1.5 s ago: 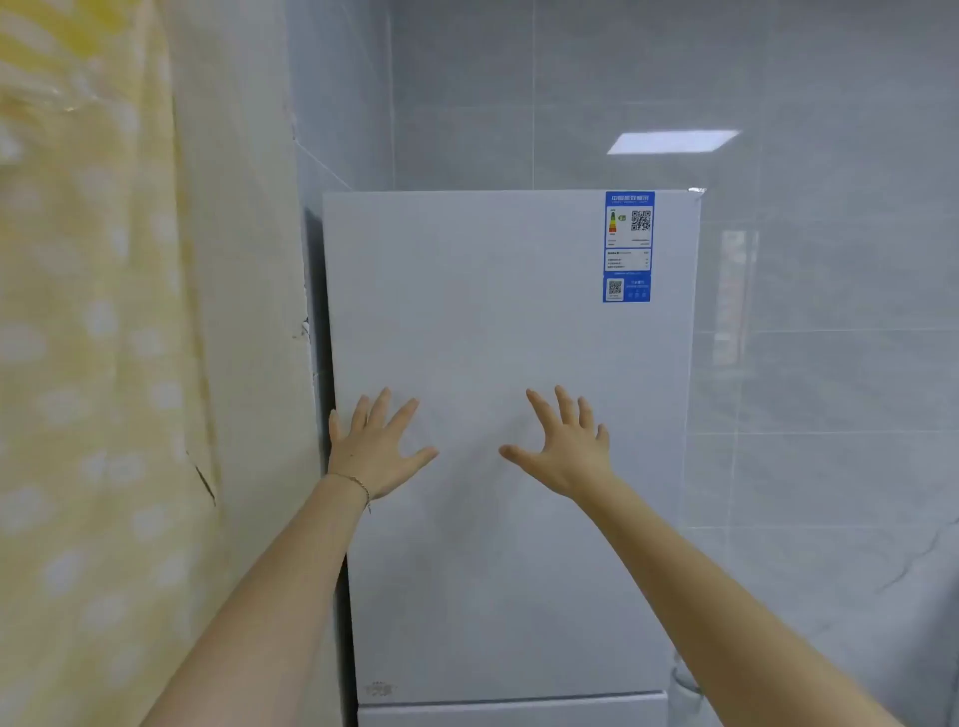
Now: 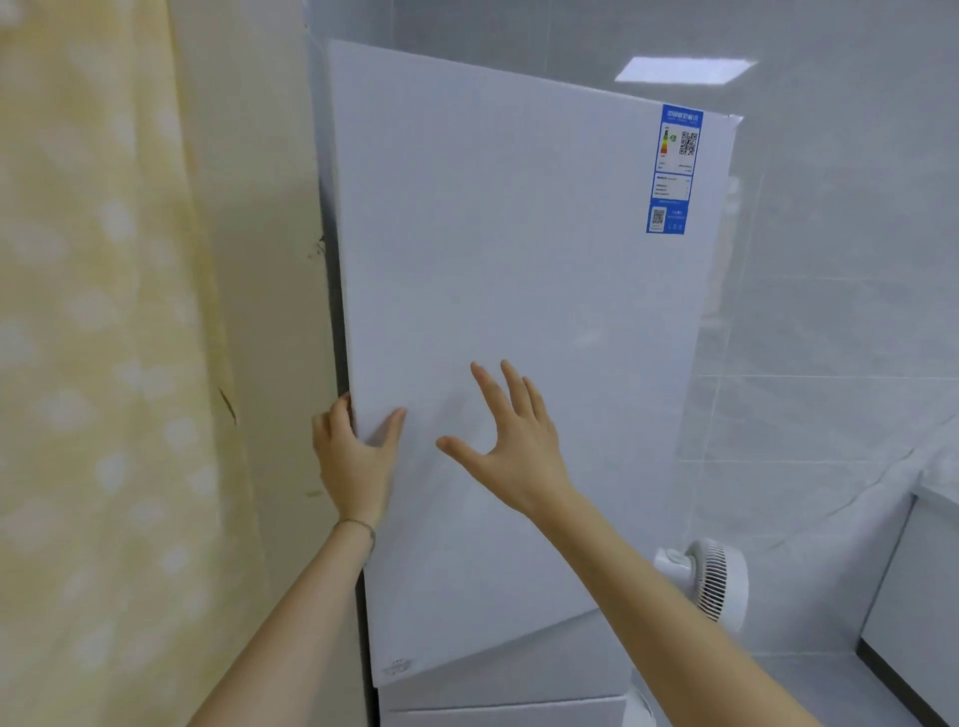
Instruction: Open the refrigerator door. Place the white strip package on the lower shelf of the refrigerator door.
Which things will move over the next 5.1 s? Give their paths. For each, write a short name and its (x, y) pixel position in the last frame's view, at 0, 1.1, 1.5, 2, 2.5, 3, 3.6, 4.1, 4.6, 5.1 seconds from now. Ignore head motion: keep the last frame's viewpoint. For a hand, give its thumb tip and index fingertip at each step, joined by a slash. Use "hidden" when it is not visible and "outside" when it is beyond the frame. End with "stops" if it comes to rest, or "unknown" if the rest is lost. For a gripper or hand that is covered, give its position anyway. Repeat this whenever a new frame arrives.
white refrigerator door: (524, 367) (789, 444) (866, 422) (876, 410) (864, 403) stops
left hand: (401, 410)/(362, 400) (793, 618)/(704, 540) (823, 643)/(724, 551) (827, 678)/(717, 570) outside/(956, 632) outside unknown
right hand: (440, 435)/(477, 359) outside outside outside outside unknown

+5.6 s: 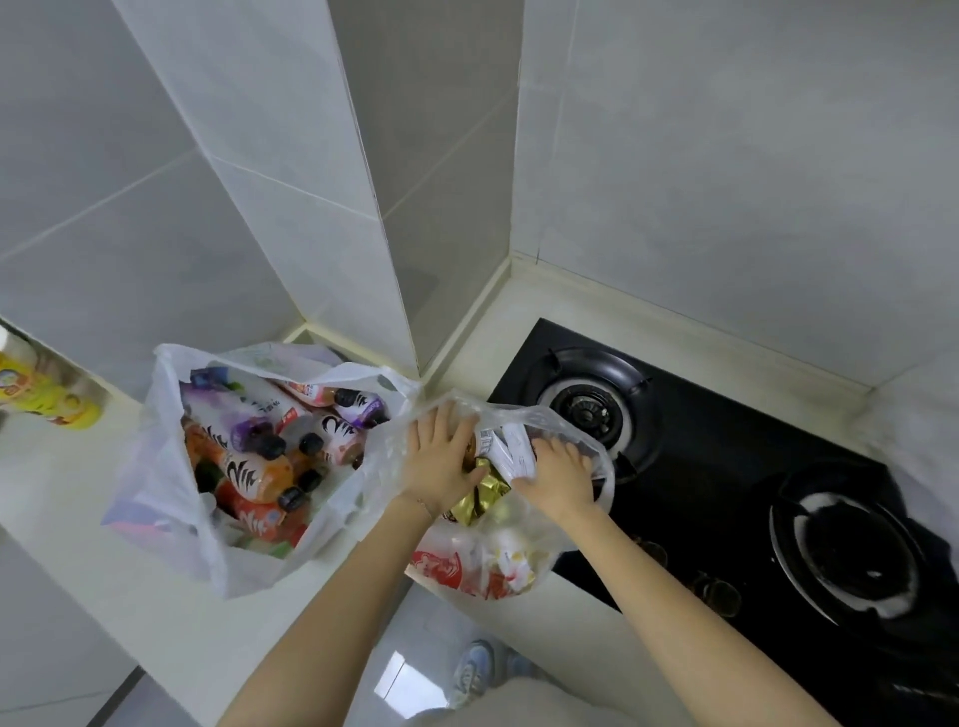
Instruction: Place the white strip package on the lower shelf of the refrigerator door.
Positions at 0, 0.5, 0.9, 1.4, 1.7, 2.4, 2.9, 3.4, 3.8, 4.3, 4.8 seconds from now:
white strip package with fine print: hidden hidden (523, 470) (466, 433) (457, 459) (460, 528) outside outside hidden hidden hidden
white strip package with red logo: (515, 451) (534, 449) (542, 440) (522, 440) (516, 463) (539, 541) outside outside hidden hidden hidden
left hand: (484, 463)/(475, 413) (492, 458)/(504, 436) (496, 451)/(500, 445) (465, 416)/(450, 415) (445, 441)/(453, 459) (474, 572)/(456, 548) outside unknown
right hand: (514, 477)/(533, 446) (546, 467)/(553, 472) (557, 451)/(568, 475) (536, 443)/(522, 433) (523, 469)/(522, 454) (543, 578)/(533, 529) outside outside unknown

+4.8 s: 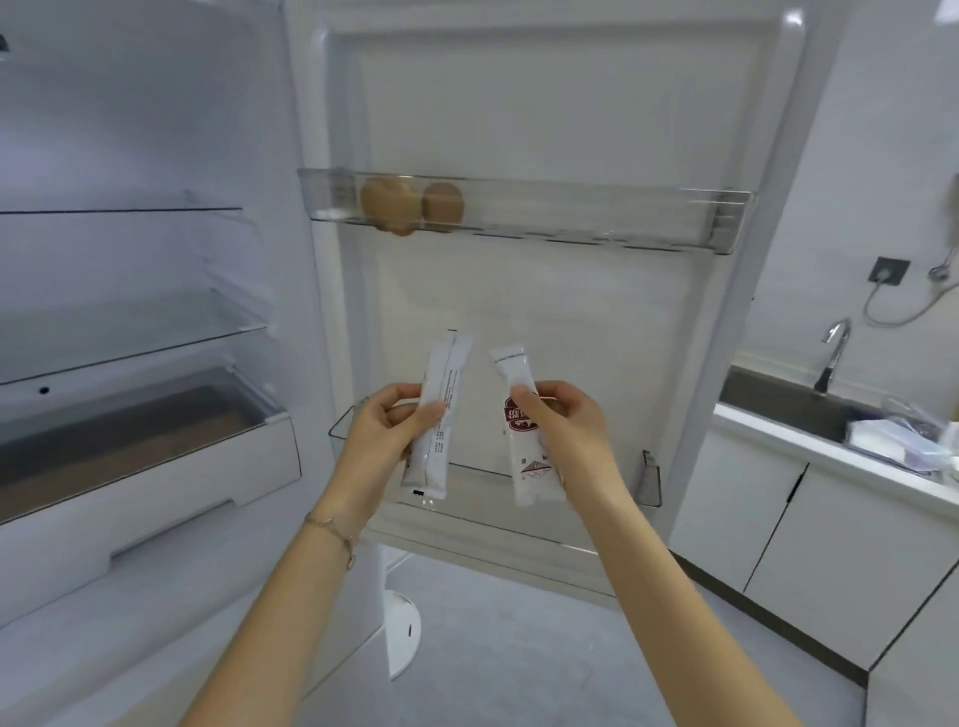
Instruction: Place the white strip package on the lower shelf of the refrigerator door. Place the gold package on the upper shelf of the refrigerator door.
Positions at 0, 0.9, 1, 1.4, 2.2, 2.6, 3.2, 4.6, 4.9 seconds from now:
white strip package with fine print: (437, 415) (440, 457) (439, 469) (418, 492) (405, 480) (405, 480) hidden hidden hidden
white strip package with red logo: (526, 424) (521, 472) (512, 491) (493, 491) (485, 493) (485, 493) hidden hidden hidden
left hand: (442, 403)/(437, 392) (419, 448)/(420, 430) (417, 457)/(419, 443) (407, 470)/(405, 460) (528, 432)/(536, 394) (858, 567)/(851, 485) outside outside outside
right hand: (516, 387)/(515, 393) (497, 468)/(498, 460) (496, 480)/(494, 477) (474, 479)/(471, 481) (566, 464)/(595, 409) (905, 589)/outside outside outside outside

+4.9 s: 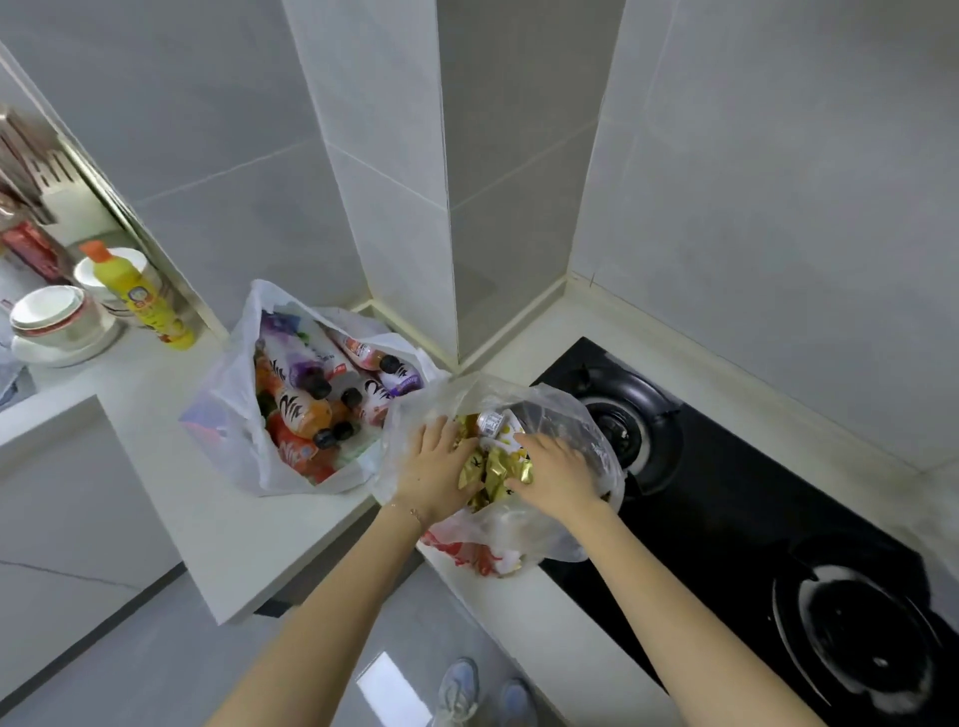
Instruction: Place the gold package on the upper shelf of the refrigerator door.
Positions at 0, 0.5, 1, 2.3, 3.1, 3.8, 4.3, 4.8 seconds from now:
gold foil package: (474, 471) (474, 471) (478, 471) (463, 441) (388, 579) hidden hidden hidden
gold foil package: (506, 469) (506, 469) (505, 475) (536, 418) (479, 517) outside hidden hidden
left hand: (482, 478)/(477, 436) (482, 484)/(474, 434) (466, 475)/(468, 444) (431, 413)/(439, 430) (404, 618)/(375, 587) unknown
right hand: (506, 477)/(516, 431) (490, 495)/(527, 458) (492, 504)/(527, 461) (509, 435)/(557, 404) (453, 557)/(513, 485) unknown

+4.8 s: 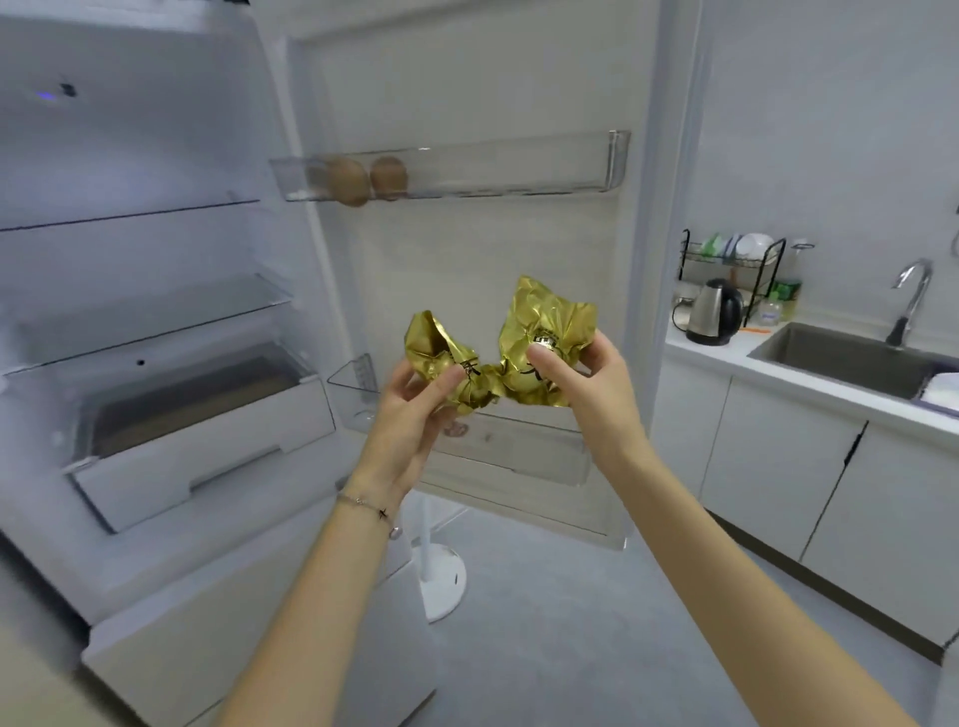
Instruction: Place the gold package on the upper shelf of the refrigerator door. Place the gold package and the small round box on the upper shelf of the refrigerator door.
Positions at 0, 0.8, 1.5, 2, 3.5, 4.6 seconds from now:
gold foil package: (448, 364) (313, 58) (378, 136) (377, 127) hidden hidden
gold foil package: (542, 343) outside (429, 128) (436, 129) hidden hidden
left hand: (464, 373)/(458, 366) (344, 84)/(334, 82) (407, 133)/(410, 115) (409, 112)/(405, 77) outside outside
right hand: (530, 350)/(539, 338) (415, 57)/(445, 20) (429, 140)/(463, 134) (443, 122)/(480, 81) outside outside

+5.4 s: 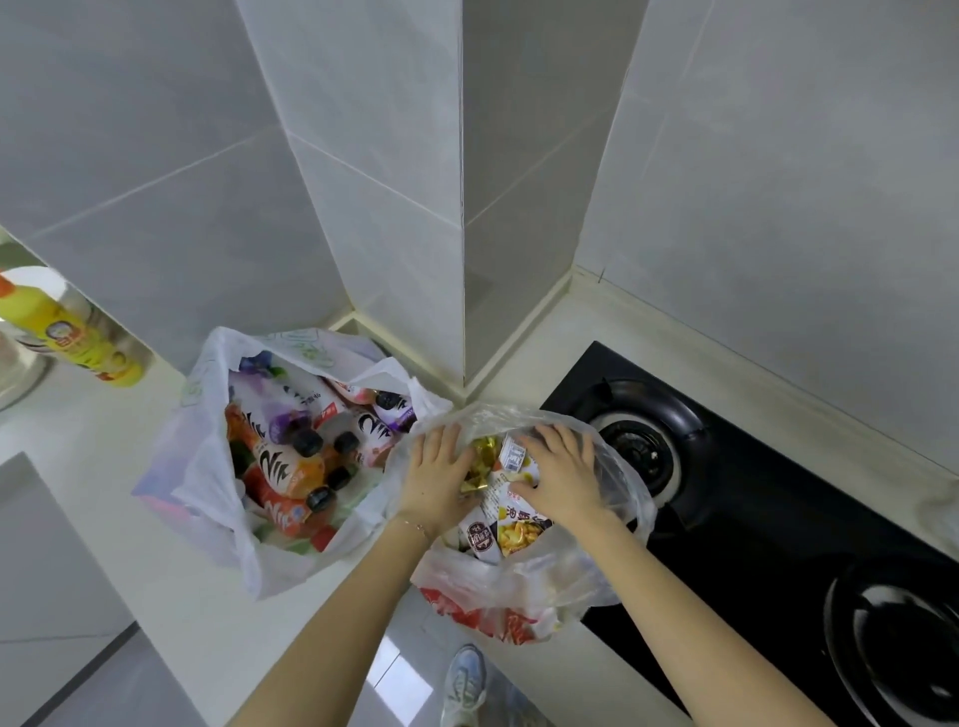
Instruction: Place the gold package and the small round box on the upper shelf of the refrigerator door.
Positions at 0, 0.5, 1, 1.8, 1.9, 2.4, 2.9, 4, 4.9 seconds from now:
gold foil package: (481, 462) (479, 454) (487, 454) outside outside hidden hidden hidden hidden
small round box with orange lid: (515, 457) (512, 460) (539, 440) outside outside hidden hidden hidden hidden
left hand: (476, 502)/(465, 459) (460, 466)/(463, 452) (465, 442)/(472, 444) outside unknown
right hand: (512, 478)/(517, 430) (501, 470)/(515, 439) (521, 463)/(548, 409) outside outside unknown

